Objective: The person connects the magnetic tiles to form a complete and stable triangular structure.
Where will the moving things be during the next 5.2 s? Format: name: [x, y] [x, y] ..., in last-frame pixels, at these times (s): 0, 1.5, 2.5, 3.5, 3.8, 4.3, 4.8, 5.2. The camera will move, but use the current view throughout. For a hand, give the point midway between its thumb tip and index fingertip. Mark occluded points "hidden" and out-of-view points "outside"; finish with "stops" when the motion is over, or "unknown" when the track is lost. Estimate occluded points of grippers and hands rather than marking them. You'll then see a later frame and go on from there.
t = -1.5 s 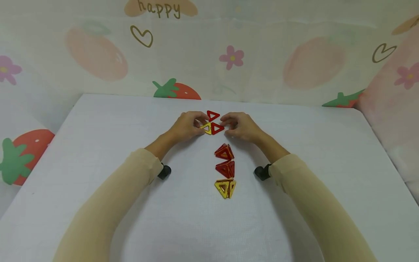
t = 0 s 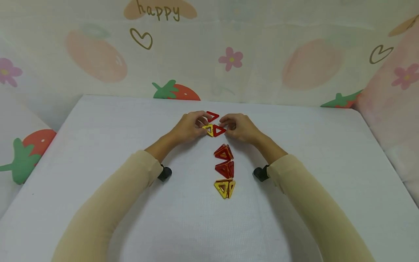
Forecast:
red triangular magnetic tile: hidden hidden [228, 120] [229, 121] [229, 123] [227, 127] stops
right hand: [220, 128] [218, 131] [225, 120] [228, 120] [228, 121] [226, 124] stops

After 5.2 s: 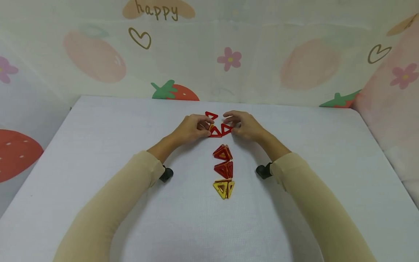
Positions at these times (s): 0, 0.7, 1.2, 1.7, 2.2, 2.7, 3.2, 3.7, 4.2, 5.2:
yellow triangular magnetic tile: [211, 128] [212, 129] [212, 128] [211, 129] [211, 128] [211, 128] [211, 129] [212, 130] [216, 130] [220, 135]
red triangular magnetic tile: [225, 130] [223, 132] [223, 131] [223, 131] [223, 131] [223, 130] [222, 130] [219, 131] [217, 133] [215, 134]
right hand: [224, 124] [222, 126] [224, 130] [223, 130] [223, 130] [222, 129] [221, 130] [217, 131] stops

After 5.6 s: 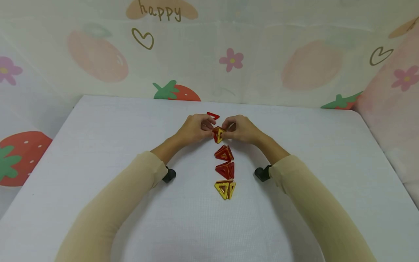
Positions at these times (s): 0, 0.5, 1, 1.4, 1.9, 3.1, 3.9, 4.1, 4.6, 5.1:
red triangular magnetic tile: [213, 116] [213, 116] [213, 116] [213, 116] [213, 116] [212, 117] [210, 122] [210, 125] [209, 128] [211, 132]
left hand: [212, 130] [214, 130] [215, 131] [213, 127] [205, 115] [210, 115] [208, 121] [208, 123] [208, 126] [207, 127]

